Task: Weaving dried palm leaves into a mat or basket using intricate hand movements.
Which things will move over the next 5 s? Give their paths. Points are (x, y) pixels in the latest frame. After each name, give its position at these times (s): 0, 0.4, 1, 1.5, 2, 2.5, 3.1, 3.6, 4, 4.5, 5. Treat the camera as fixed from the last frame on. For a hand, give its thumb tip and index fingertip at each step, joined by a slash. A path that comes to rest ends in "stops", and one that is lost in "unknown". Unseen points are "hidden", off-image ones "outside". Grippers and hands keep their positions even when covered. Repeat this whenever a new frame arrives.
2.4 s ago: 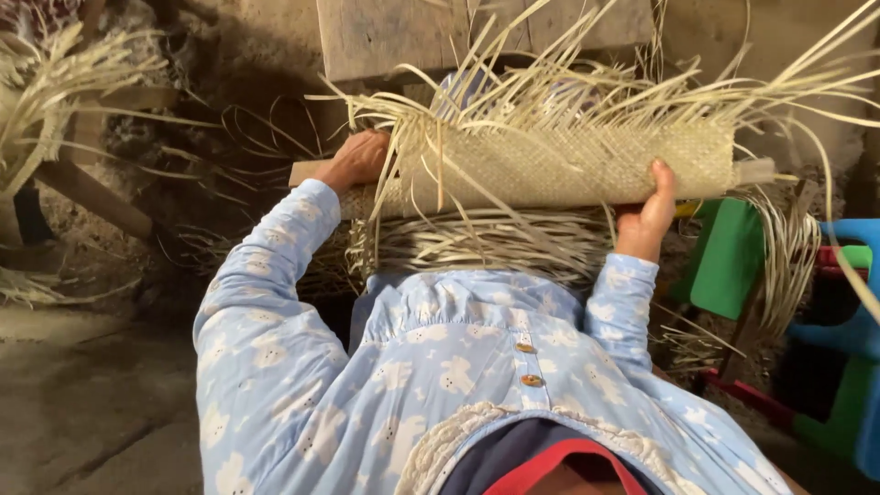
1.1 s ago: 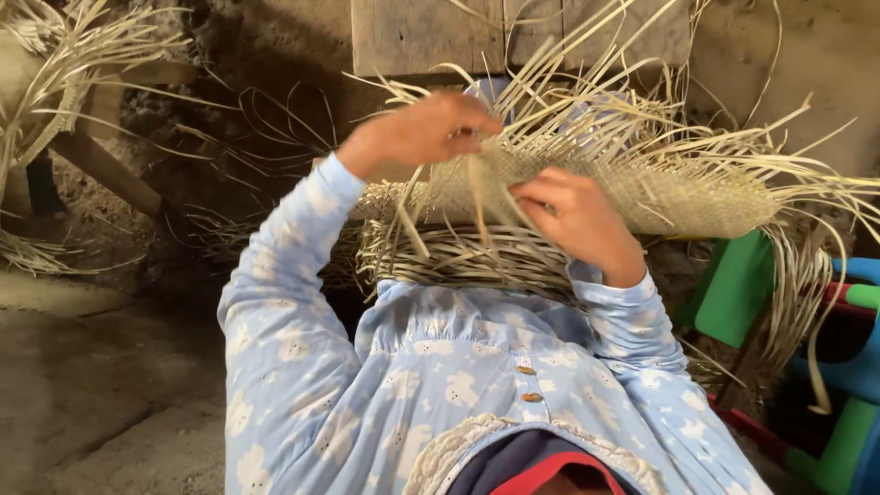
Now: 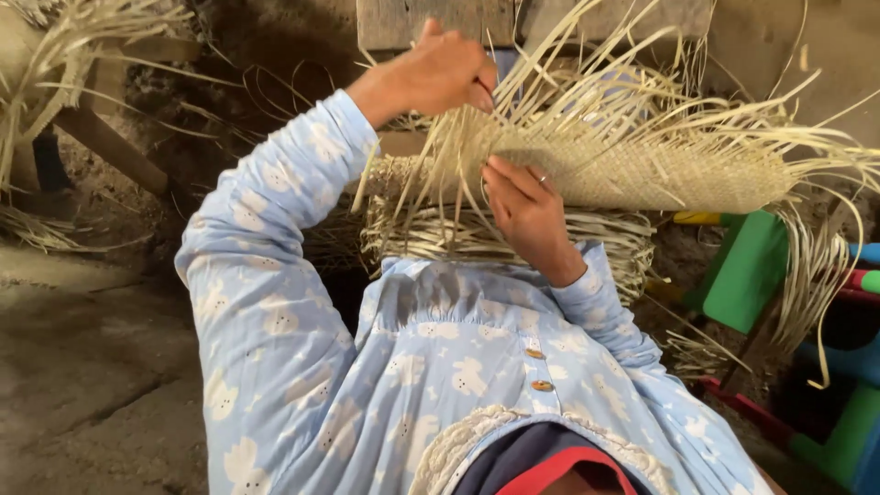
left hand: (485, 106)/(479, 105) (394, 107)/(390, 116) (395, 199)/(399, 153) (406, 196)/(392, 184) (389, 185)/(398, 155) (393, 180)/(413, 151) (498, 153)/(510, 144) (504, 139)/(502, 127) (492, 129)/(486, 131) (465, 119)/(469, 134) (476, 125)/(463, 136)
right hand: (493, 188)/(485, 169) (540, 168)/(536, 151) (564, 174)/(571, 151) (560, 187)/(561, 154) (552, 194)/(553, 168) (549, 191)/(550, 168) (537, 201)/(535, 176) (506, 196)/(509, 174) (516, 182)/(515, 169) (513, 133)/(509, 128) (501, 138)/(506, 134)

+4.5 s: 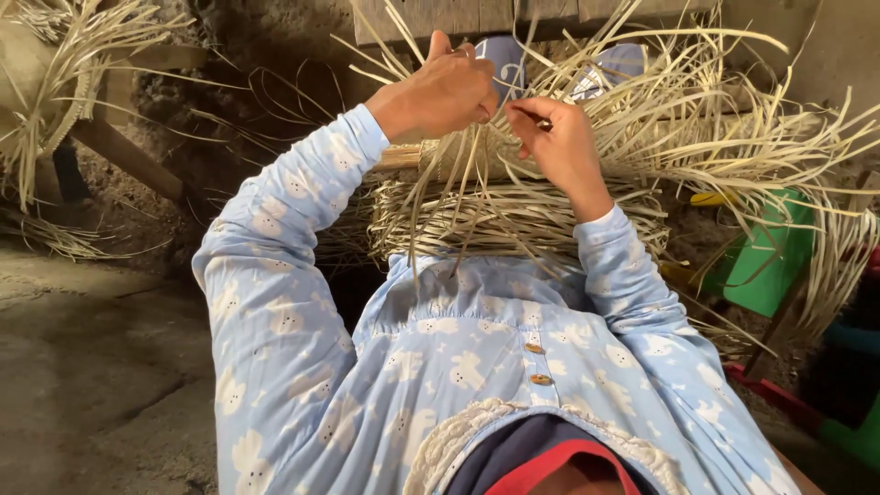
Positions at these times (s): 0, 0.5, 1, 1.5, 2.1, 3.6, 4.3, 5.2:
left hand: (459, 106)/(464, 121) (471, 111)/(458, 124) (470, 110)/(461, 126) (469, 115)/(456, 130) (476, 128)/(470, 141) (472, 125)/(468, 132) (477, 124)/(464, 140) (475, 119)/(455, 133)
right hand: (508, 117)/(504, 112) (495, 123)/(500, 118) (475, 159)/(473, 150) (497, 144)/(490, 146) (487, 154)/(476, 161) (571, 109)/(553, 103) (511, 129)/(508, 127) (518, 138)/(511, 123)

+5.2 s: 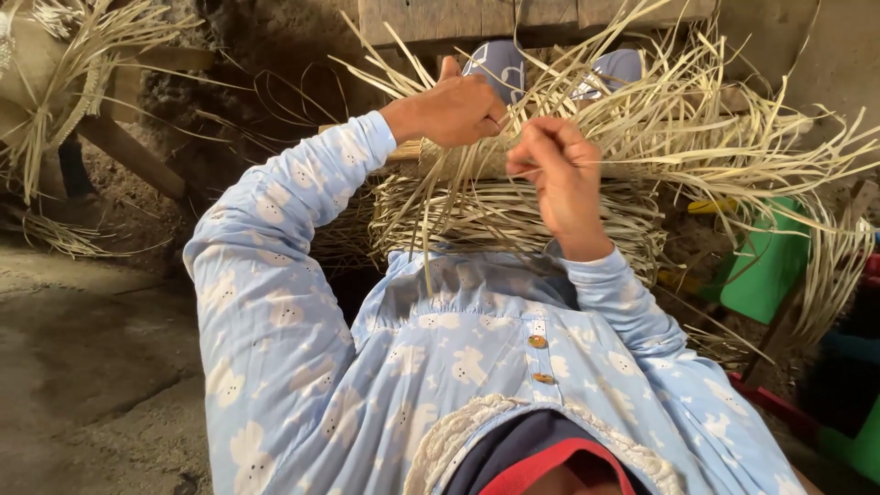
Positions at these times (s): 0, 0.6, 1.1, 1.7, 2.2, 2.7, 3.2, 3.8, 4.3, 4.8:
left hand: (487, 122)/(467, 135) (493, 135)/(489, 146) (494, 135)/(476, 146) (486, 131)/(471, 145) (491, 129)/(469, 143) (489, 129)/(467, 136) (491, 136)/(473, 145) (487, 140)/(466, 146) (491, 140)/(482, 148) (499, 138)/(472, 144)
right hand: (530, 141)/(524, 127) (493, 166)/(484, 164) (503, 164)/(490, 165) (519, 139)/(513, 140) (495, 168)/(496, 167) (531, 152)/(532, 137) (497, 159)/(490, 160) (548, 132)/(545, 125) (515, 143)/(509, 140) (494, 168)/(489, 165)

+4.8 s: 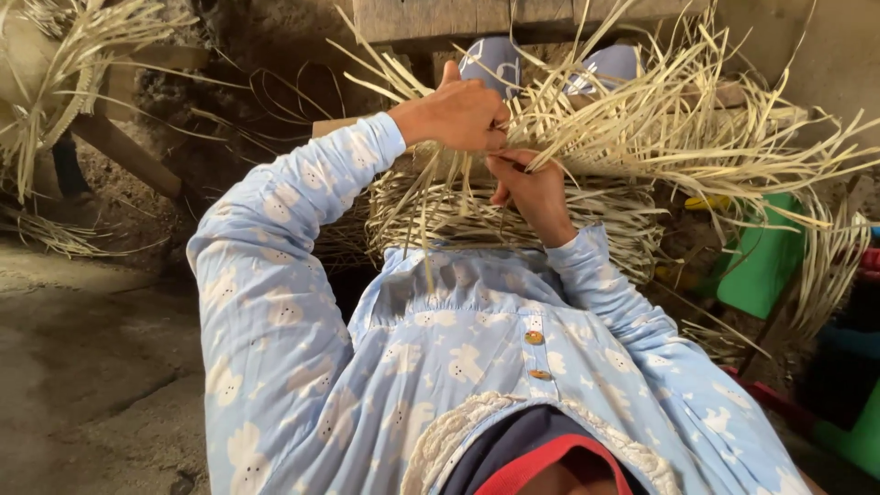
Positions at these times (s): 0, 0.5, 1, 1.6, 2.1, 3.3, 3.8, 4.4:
right hand: (493, 167)/(488, 165) (526, 150)/(521, 143) (502, 165)/(493, 168) (536, 144)/(529, 138) (525, 142)/(531, 139) (535, 160)/(531, 144) (505, 178)/(495, 176) (550, 135)/(542, 137)

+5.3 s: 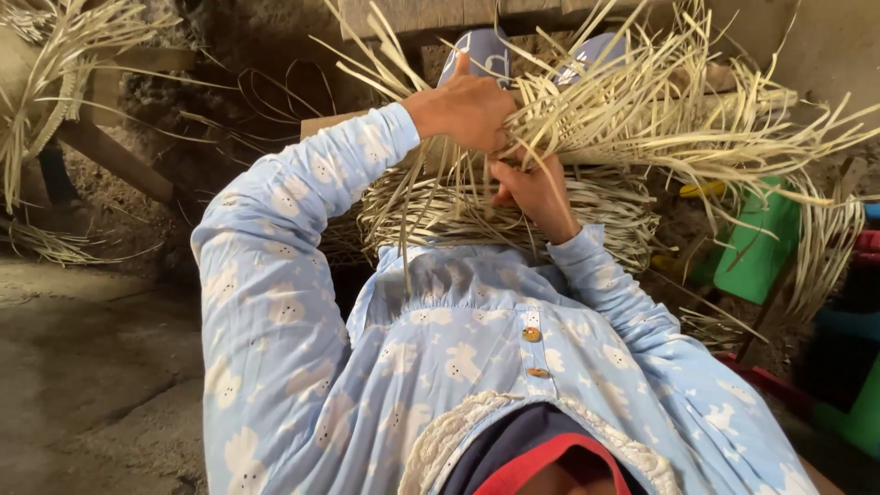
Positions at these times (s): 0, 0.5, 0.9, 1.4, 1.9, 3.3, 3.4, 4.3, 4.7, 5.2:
left hand: (493, 137)/(487, 136) (492, 131)/(489, 132) (498, 134)/(492, 127) (491, 140)/(488, 131) (493, 142)/(487, 132) (499, 154)/(484, 141) (492, 134)/(493, 128) (566, 105)/(548, 104) (576, 41)/(579, 48) (420, 132)/(438, 110)
right hand: (493, 171)/(495, 174) (517, 151)/(531, 164) (504, 167)/(494, 169) (581, 120)/(579, 115) (526, 139)/(528, 143) unknown

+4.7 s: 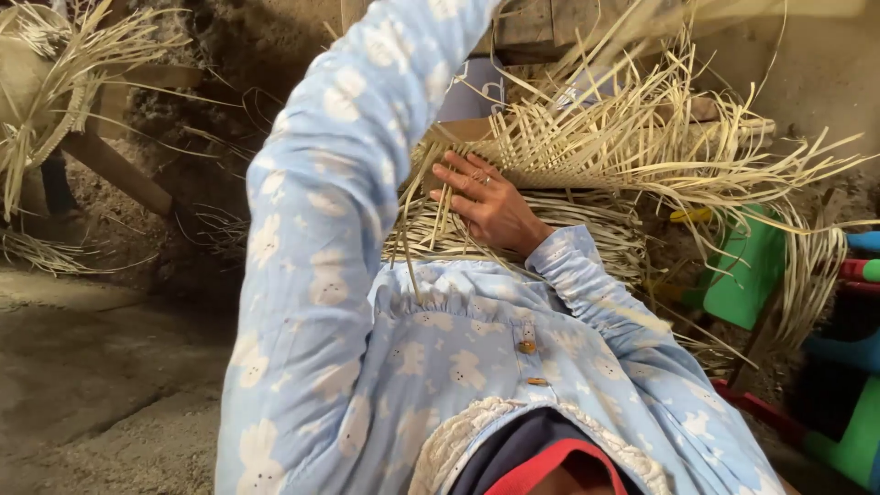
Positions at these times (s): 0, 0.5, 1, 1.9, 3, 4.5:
left hand: (565, 59)/(568, 65) (417, 144)/(434, 123) (429, 175)/(413, 142) (509, 162)/(515, 123) (536, 130)/(526, 119) (518, 151)/(511, 158)
right hand: (449, 201)/(432, 195) (462, 207)/(434, 192) (457, 185)/(431, 189) (476, 225)/(439, 195) (516, 158)/(520, 153) (518, 181)/(522, 169)

